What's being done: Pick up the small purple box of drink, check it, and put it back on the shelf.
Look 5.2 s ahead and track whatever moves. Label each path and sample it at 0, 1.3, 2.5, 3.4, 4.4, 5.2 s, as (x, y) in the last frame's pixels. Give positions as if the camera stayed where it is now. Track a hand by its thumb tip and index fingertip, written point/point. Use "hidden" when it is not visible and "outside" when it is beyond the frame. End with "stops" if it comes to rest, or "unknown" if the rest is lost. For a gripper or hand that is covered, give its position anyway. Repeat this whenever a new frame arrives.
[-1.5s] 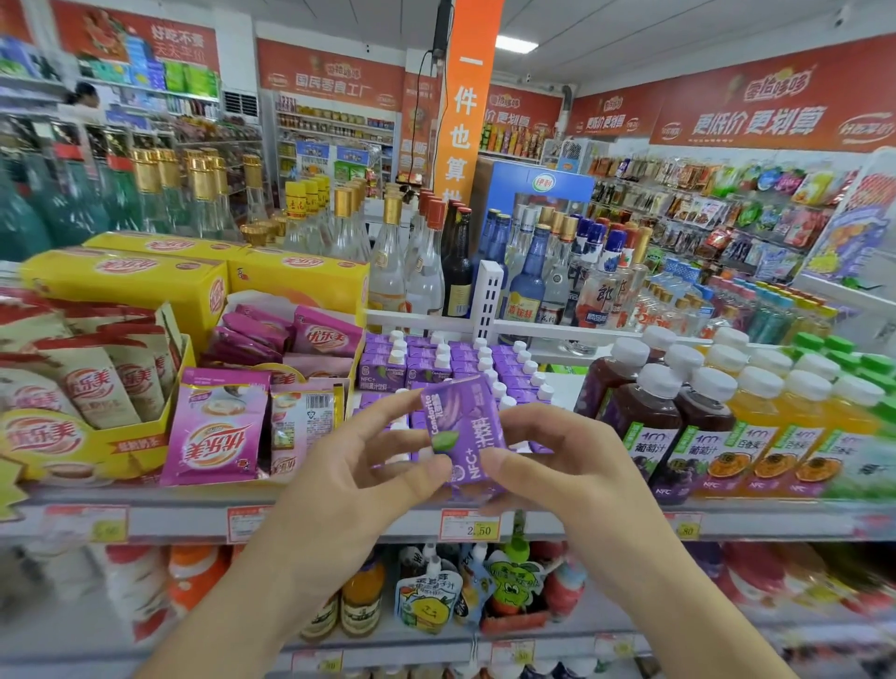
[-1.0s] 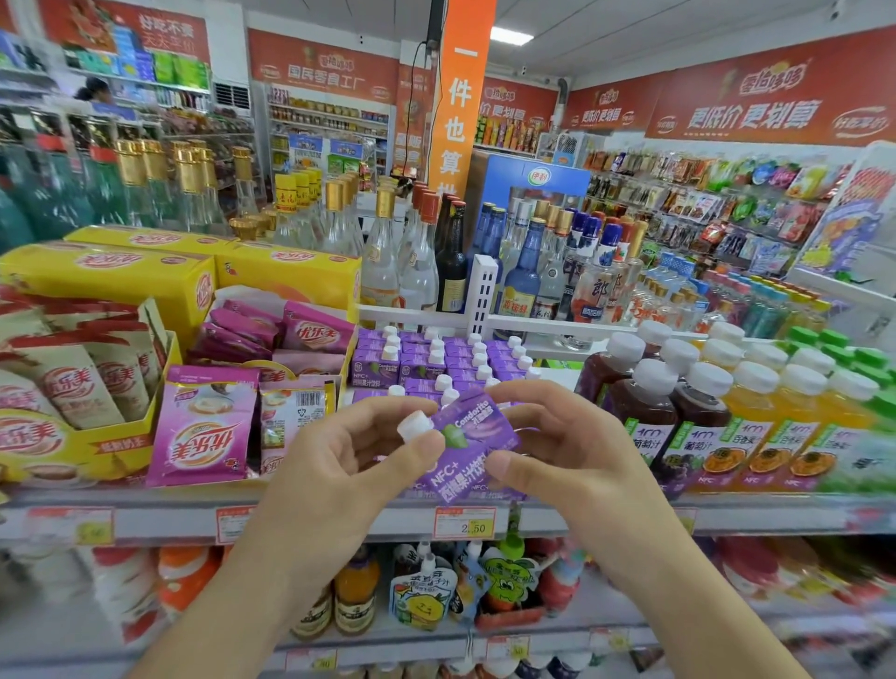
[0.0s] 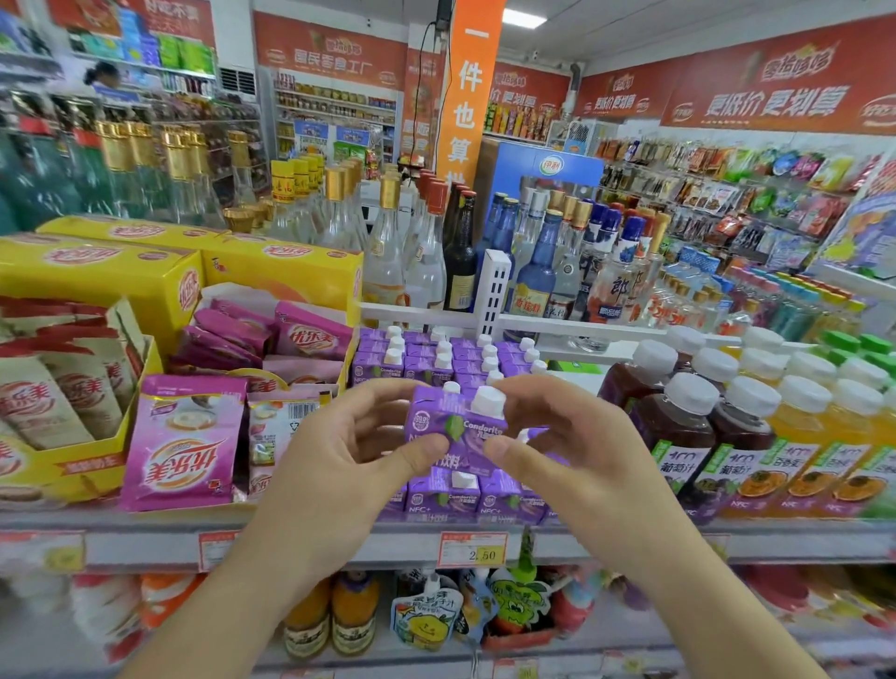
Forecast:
small purple juice carton: (455, 428) (375, 408) stops
small purple juice carton: hidden (420, 373) (435, 380) (444, 485) (450, 512) (451, 482)
left hand: (442, 448)/(432, 394) (417, 444)/(411, 428) (409, 407)/(378, 377) (427, 523)/(417, 445) (409, 488)/(455, 478) (423, 460)/(460, 483)
right hand: (487, 441)/(491, 399) (444, 369)/(435, 367) (474, 360)/(472, 364) (461, 489)/(486, 382) (458, 533)/(478, 439) (456, 504)/(477, 410)

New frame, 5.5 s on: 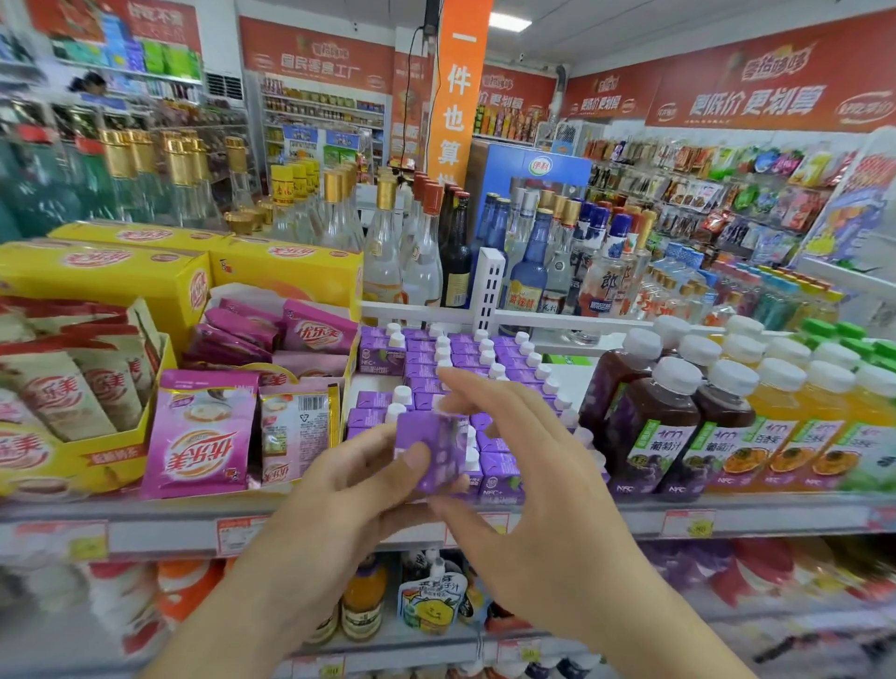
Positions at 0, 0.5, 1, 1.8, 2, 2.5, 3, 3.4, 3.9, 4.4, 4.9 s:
small purple juice carton: (430, 451) (447, 448) (431, 403) (376, 374) stops
small purple juice carton: hidden hidden hidden hidden hidden (421, 359) (424, 348) (438, 338) (449, 422) (496, 436) (452, 429)
left hand: (444, 445)/(450, 436) (428, 443)/(427, 425) (410, 423)/(407, 376) (384, 441)/(399, 422) (384, 441)/(397, 422) (384, 438)/(400, 416) (384, 439)/(398, 416) (399, 419)/(401, 365) (433, 452)/(429, 385) (453, 440)/(433, 381) (399, 418)/(449, 423)
right hand: (440, 498)/(443, 378) (459, 487)/(462, 413) (467, 396)/(454, 386) (399, 364)/(393, 362) (396, 368)/(388, 369) (442, 344)/(434, 343) (444, 336)/(436, 336) (463, 313)/(458, 308) (494, 407)/(479, 374) (501, 473)/(513, 384) (465, 498)/(484, 401)

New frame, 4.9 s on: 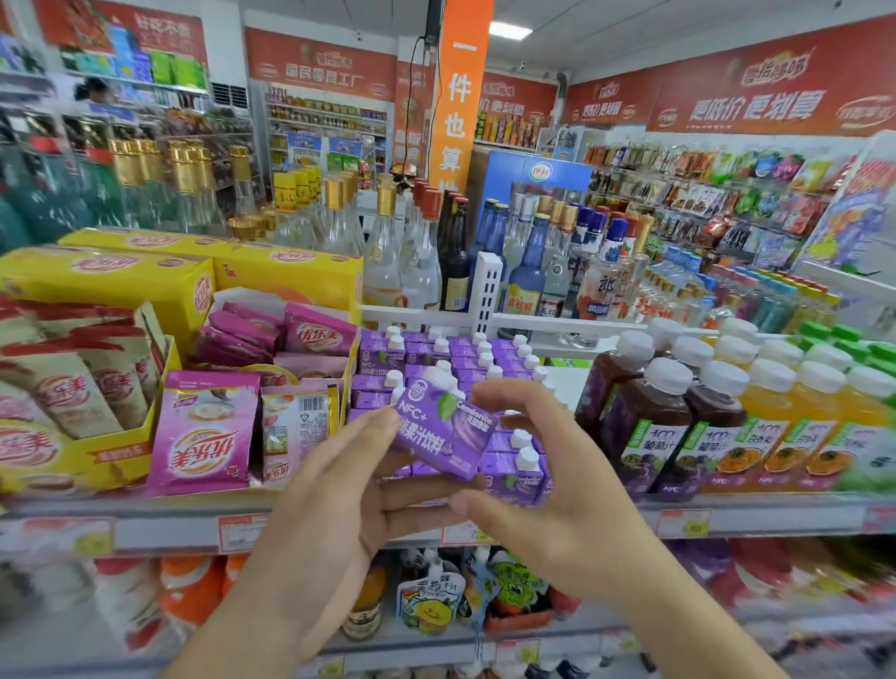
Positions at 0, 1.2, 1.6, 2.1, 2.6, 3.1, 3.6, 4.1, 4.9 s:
small purple juice carton: (445, 427) (458, 424) (455, 432) (457, 452) (449, 433) (423, 333) (375, 350) (375, 369) (375, 369)
left hand: (393, 416)/(442, 421) (407, 420)/(425, 391) (410, 421)/(442, 429) (453, 446)/(461, 430) (435, 460)/(428, 409) (410, 438)/(413, 421) (410, 443)/(409, 426) (408, 439)/(411, 428) (409, 429)/(415, 406)
right hand: (458, 494)/(476, 400) (479, 471)/(496, 395) (489, 435)/(493, 396) (457, 501)/(466, 394) (480, 434)/(473, 398) (443, 330)/(438, 318) (395, 353)/(391, 349) (429, 342)/(416, 336) (492, 328)/(489, 332)

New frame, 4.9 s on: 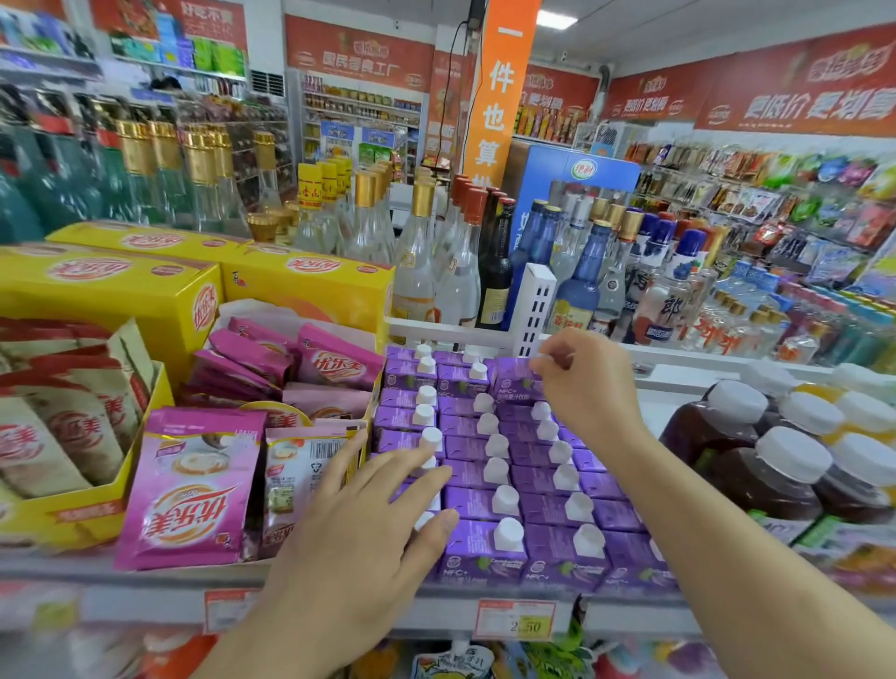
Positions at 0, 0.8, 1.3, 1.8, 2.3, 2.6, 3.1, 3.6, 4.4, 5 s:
small purple juice carton: (518, 378) (573, 621) outside outside outside outside outside outside (617, 621) (458, 365)
left hand: (446, 501)/(451, 459) (485, 551)/(466, 479) (531, 597)/(516, 538) (504, 584)/(560, 570) (495, 576)/(534, 549) (625, 657)/(572, 553) (517, 557)/(540, 536) (499, 560)/(547, 564) (511, 571)/(516, 496) (449, 506)/(447, 480)
right hand: (545, 359)/(541, 365) (570, 622)/(563, 483) (578, 655)/(603, 529) (581, 653)/(618, 554) (617, 648)/(693, 512) (573, 662)/(611, 532) (598, 634)/(622, 528) (603, 623)/(626, 518) (592, 548)/(585, 515) (480, 350)/(469, 345)

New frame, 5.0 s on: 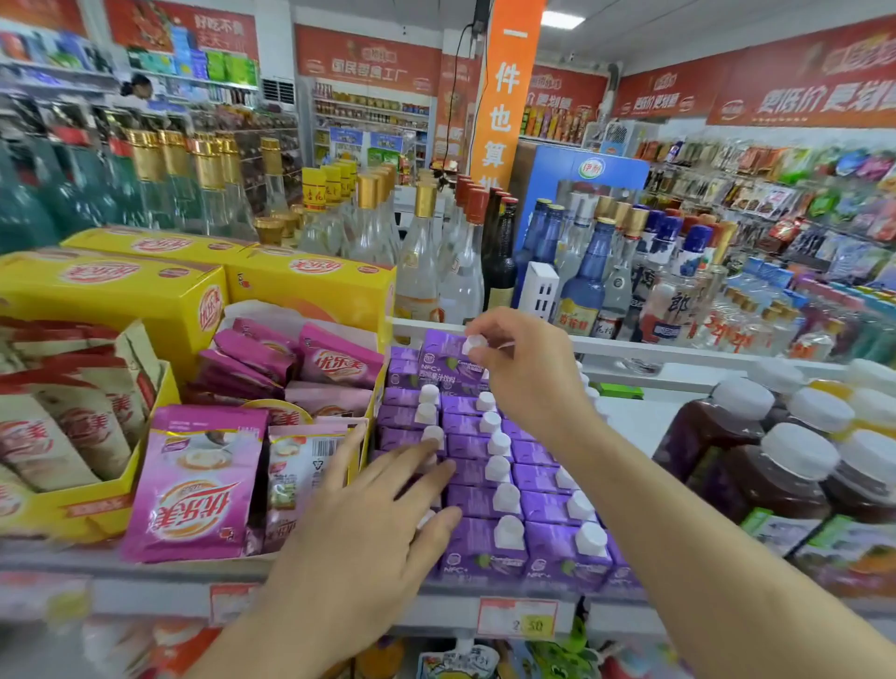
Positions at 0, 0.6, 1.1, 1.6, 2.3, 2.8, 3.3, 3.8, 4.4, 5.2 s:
small purple juice carton: (455, 361) (408, 368) (406, 380) stops
small purple juice carton: hidden hidden hidden (561, 385) (540, 363) (483, 491) (529, 539) (510, 561) (524, 587) (529, 558)
left hand: (447, 503)/(447, 477) (444, 505)/(443, 477) (445, 506)/(446, 475) (444, 506)/(443, 475) (458, 508)/(449, 448) (443, 484)/(439, 445) (484, 532)/(487, 483) (488, 623)/(510, 521) (519, 606)/(521, 544) (480, 571)/(511, 557)
right hand: (480, 348)/(470, 343) (436, 363)/(425, 360) (480, 369)/(467, 352) (584, 399)/(582, 394) (572, 330)/(564, 316) (528, 496)/(518, 437) (541, 605)/(555, 476) (524, 634)/(552, 529) (504, 653)/(519, 524) (586, 572)/(568, 513)

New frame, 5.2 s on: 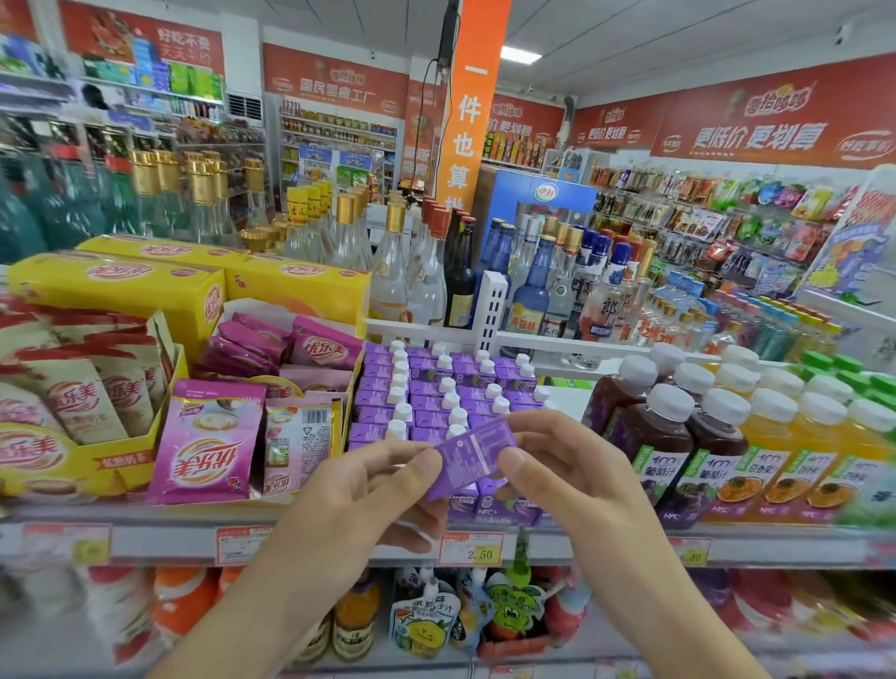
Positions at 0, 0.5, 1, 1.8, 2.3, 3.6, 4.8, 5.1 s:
small purple juice carton: (469, 456) (451, 474) (440, 457) (461, 376) (430, 360) hidden hidden hidden
small purple juice carton: hidden hidden hidden hidden hidden (521, 373) (501, 361) (498, 430)
left hand: (436, 460)/(458, 461) (455, 474)/(455, 474) (425, 468)/(450, 468) (441, 438)/(426, 375) (423, 470)/(415, 447) (534, 367)/(537, 355) (499, 325)/(507, 324) (498, 378)/(498, 384)
right hand: (504, 457)/(497, 432) (447, 518)/(466, 420) (469, 508)/(473, 438) (481, 388)/(480, 369) (451, 366)/(442, 349) (508, 440)/(512, 407) (537, 424)/(544, 352) (511, 470)/(521, 397)

